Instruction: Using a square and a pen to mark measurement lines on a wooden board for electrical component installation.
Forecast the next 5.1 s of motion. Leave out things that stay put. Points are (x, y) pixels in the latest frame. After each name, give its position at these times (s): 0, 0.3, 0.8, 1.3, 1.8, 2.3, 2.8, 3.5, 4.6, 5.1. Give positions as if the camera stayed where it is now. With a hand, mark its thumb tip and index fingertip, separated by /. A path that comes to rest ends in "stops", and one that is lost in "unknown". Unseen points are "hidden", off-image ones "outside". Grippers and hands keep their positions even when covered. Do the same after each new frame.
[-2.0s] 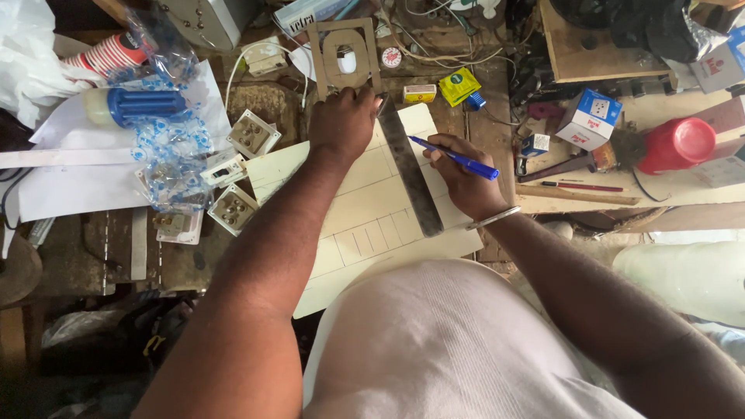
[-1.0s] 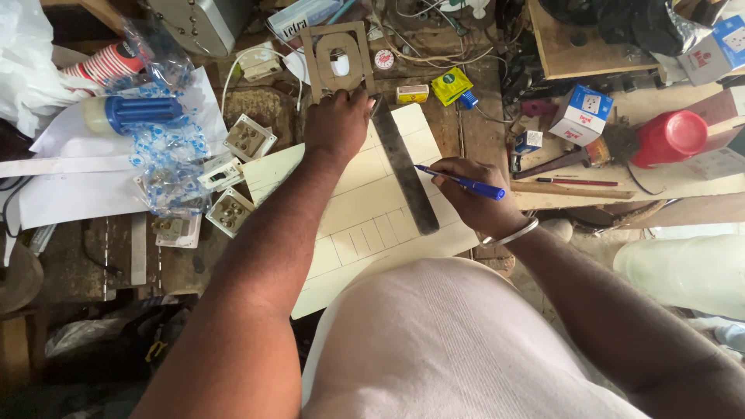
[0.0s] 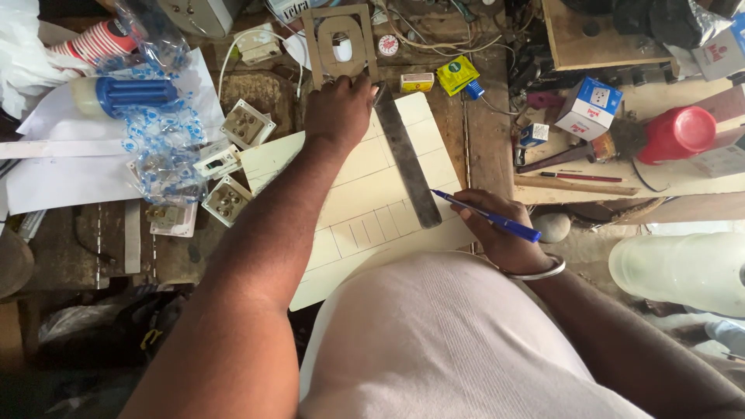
blue pen: (487, 215) (497, 222) (513, 233) (472, 181) (449, 158) (422, 170) (346, 183) (467, 199) (471, 219) (472, 220)
metal try square: (399, 143) (400, 142) (397, 148) (198, 276) (235, 301) (227, 308) (224, 323) (149, 353) outside (18, 208)
cream board with marked lines: (360, 198) (360, 198) (360, 198) (360, 198) (360, 198) (360, 198) (360, 198) (340, 194) (373, 175) (374, 180)
left hand: (373, 93)/(361, 86) (374, 91)/(362, 85) (358, 75)/(350, 79) (197, 220)/(232, 226) (267, 301)/(277, 286) (257, 285)/(290, 289) (261, 300)/(294, 324) (211, 284)/(264, 275) (30, 261)/(69, 251) (72, 208)/(65, 213)
right hand: (464, 210)/(458, 196) (468, 220)/(466, 209) (491, 224)/(490, 203) (439, 178)/(439, 167) (422, 154)/(420, 148) (391, 172)/(388, 165) (319, 192)/(317, 184) (444, 209)/(447, 175) (445, 243)/(461, 195) (445, 242)/(463, 196)

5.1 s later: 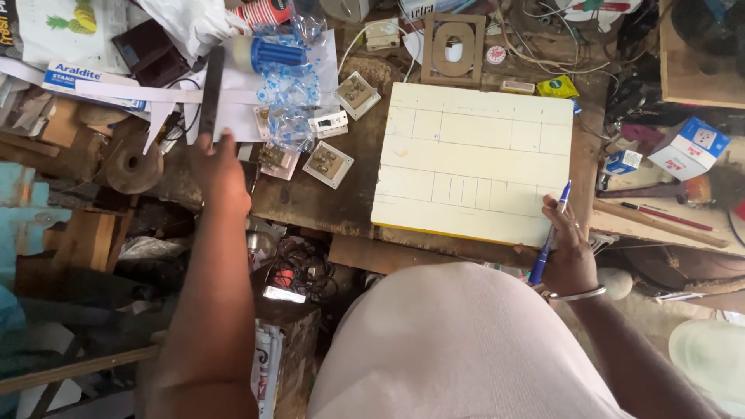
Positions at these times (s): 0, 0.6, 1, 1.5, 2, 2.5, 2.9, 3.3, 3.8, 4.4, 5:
blue pen: (551, 234) (548, 236) (549, 236) (548, 237) (560, 241) (529, 223) (537, 220) (582, 224) (598, 246) (595, 246) (601, 248)
white square switch with brass terminals: (277, 159) (277, 156) (292, 144) (391, 173) (441, 201) (483, 219) (490, 225) (482, 237) (468, 248) (474, 257) (476, 259)
left hand: (223, 131)/(211, 137) (286, 159)/(267, 141) (299, 163)/(273, 132) (390, 195)/(382, 152) (439, 207)/(423, 190) (474, 209)/(466, 203) (484, 229)/(489, 213) (484, 246)/(481, 213) (465, 252)/(462, 228) (470, 259)/(462, 242) (475, 260)/(462, 248)
right hand: (516, 249)/(547, 209) (515, 250)/(545, 211) (515, 249)/(545, 212) (514, 249)/(543, 210) (526, 240)/(555, 200) (496, 230)/(507, 194) (509, 220)/(507, 193) (534, 221)/(533, 192) (578, 259)/(559, 248) (550, 261)/(539, 248) (554, 261)/(547, 250)

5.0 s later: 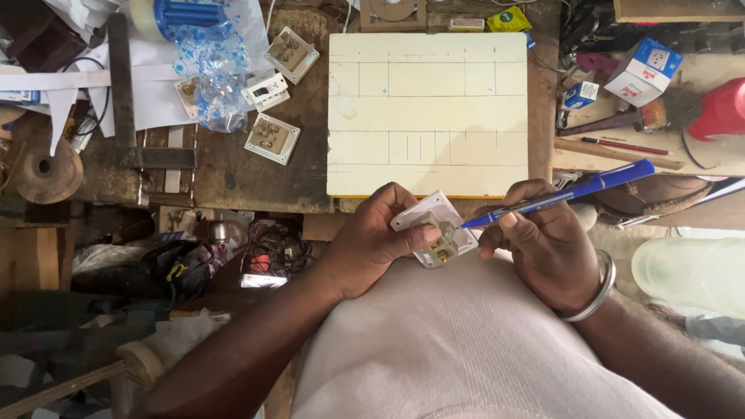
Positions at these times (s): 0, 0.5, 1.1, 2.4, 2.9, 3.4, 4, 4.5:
blue pen: (559, 197) (556, 196) (569, 212) (574, 216) (574, 221) stops
right hand: (513, 218)/(506, 206) (510, 216)/(504, 210) (517, 235)/(515, 224) (512, 242)/(515, 232) (512, 245)/(513, 236) (508, 249)/(507, 247) stops

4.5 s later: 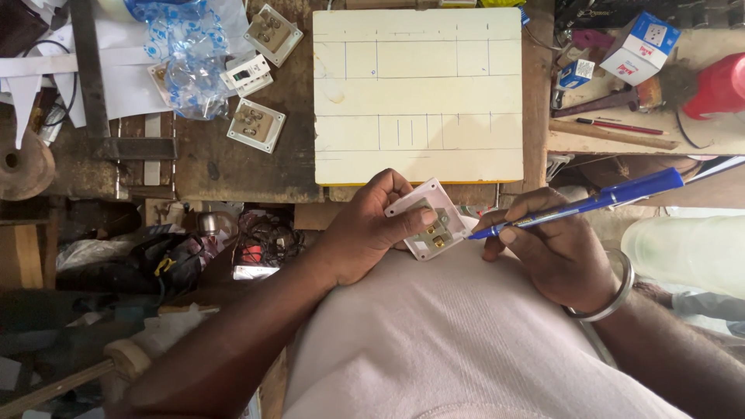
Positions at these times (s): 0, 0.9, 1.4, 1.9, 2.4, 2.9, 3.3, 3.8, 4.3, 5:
blue pen: (576, 207) (559, 178) (555, 174) (552, 175) (550, 172) (570, 187) (578, 198) (582, 204) (583, 204) (592, 201)
white square switch with brass terminals: (427, 219) (430, 219) (430, 218) (428, 218) (430, 217) (430, 216) (430, 215) (429, 215) (428, 215) (388, 225)
left hand: (428, 214)/(415, 203) (429, 215)/(416, 206) (429, 213)/(418, 204) (428, 213)/(415, 204) (428, 213)/(416, 204) (428, 211)/(415, 200) (429, 209)/(415, 199) (429, 210)/(415, 199) (427, 209)/(415, 200) (376, 246)/(380, 207)
right hand: (507, 235)/(508, 228) (499, 201)/(498, 209) (500, 196)/(496, 197) (501, 196)/(497, 195) (500, 193)/(496, 190) (507, 212)/(508, 206) (510, 224)/(515, 217) (508, 227)/(517, 219) (509, 227)/(516, 220) (524, 226)/(530, 215)

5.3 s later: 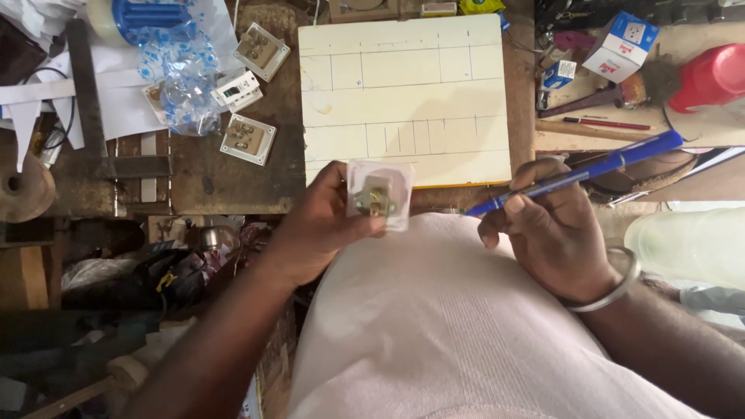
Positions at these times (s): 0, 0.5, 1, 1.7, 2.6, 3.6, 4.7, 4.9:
blue pen: (574, 176) (548, 161) (547, 160) (543, 143) (541, 144) (529, 151) stops
white square switch with brass terminals: (378, 196) (410, 197) (414, 196) (416, 202) stops
left hand: (378, 223)/(379, 184) (420, 221)/(403, 167) (425, 218)/(406, 168) (431, 220)/(411, 173) (433, 220)/(411, 173) stops
right hand: (520, 203)/(516, 188) (495, 178)/(490, 171) (489, 175)/(488, 170) (478, 155)/(481, 149) (479, 156)/(482, 146) (478, 166)/(479, 150) (465, 159)/(468, 153) (466, 160)/(469, 154)

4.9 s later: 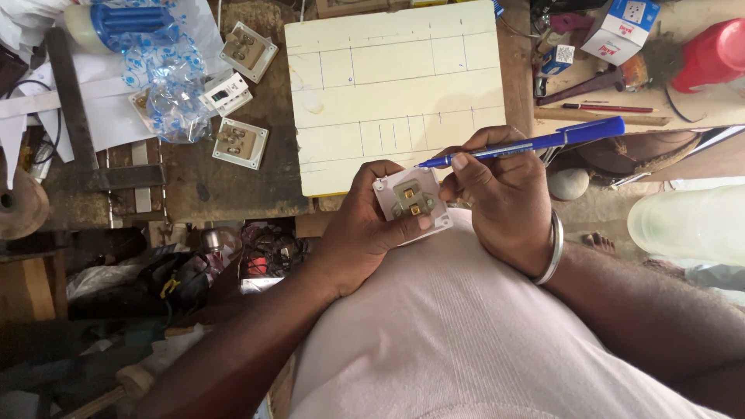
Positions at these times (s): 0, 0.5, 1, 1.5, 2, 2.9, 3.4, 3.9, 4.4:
blue pen: (523, 144) (524, 145) (525, 144) (527, 145) (527, 145) (526, 147) (523, 149) (519, 149) (579, 146)
white square switch with brass terminals: (413, 204) (414, 205) (414, 203) (414, 204) (414, 205) (415, 204) (411, 202) (407, 201) (391, 203)
left hand: (425, 221)/(406, 177) (428, 220)/(404, 175) (428, 220)/(405, 175) (430, 221)/(406, 177) (431, 223)/(407, 178) (431, 222)/(407, 178) (426, 219)/(404, 175) (419, 216)/(398, 174) (390, 233)/(397, 186)
right hand: (462, 157)/(465, 149) (463, 157)/(465, 152) (465, 155)/(468, 147) (463, 157)/(468, 151) (463, 157)/(467, 153) (462, 159)/(466, 155) (467, 160)/(468, 153) (461, 163)/(462, 160) (531, 167)/(527, 150)

